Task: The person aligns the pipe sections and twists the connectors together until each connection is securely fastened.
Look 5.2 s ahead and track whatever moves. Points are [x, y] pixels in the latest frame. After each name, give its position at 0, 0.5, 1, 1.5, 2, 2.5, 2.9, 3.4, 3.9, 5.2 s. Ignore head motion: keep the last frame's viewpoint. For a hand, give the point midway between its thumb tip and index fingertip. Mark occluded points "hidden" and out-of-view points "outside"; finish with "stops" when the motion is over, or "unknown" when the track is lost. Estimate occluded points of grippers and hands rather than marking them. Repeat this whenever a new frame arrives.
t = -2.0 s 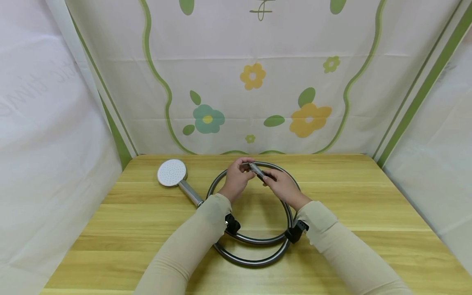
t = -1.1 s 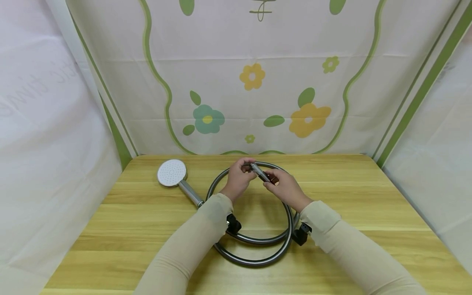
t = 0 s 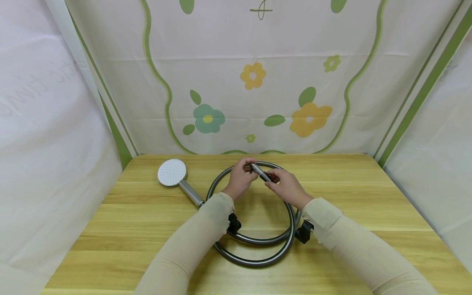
small silver valve fitting: [249, 167] [251, 168] [257, 169] [260, 168] [261, 168] [262, 169] [262, 171] [263, 171] [265, 171] [270, 174]
left hand: [259, 168] [261, 169] [265, 170] [268, 170] [269, 170] [270, 171] [270, 172] [270, 172] [271, 172] [275, 176]
right hand: [265, 181] [267, 180] [271, 182] [275, 182] [276, 181] [278, 182] [277, 183] [278, 183] [280, 183] [283, 187]

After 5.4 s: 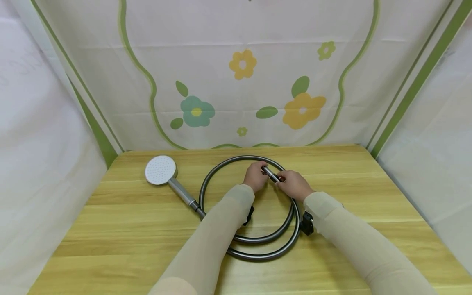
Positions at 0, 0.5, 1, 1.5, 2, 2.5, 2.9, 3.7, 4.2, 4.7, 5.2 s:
left hand: [269, 171] [269, 172] [270, 172] [270, 172] [271, 173] [271, 172] [272, 172] [271, 172] [260, 167] [249, 162] [235, 157]
right hand: [277, 183] [277, 184] [278, 184] [278, 185] [278, 185] [278, 183] [279, 181] [280, 179] [280, 177] [283, 172] [286, 167]

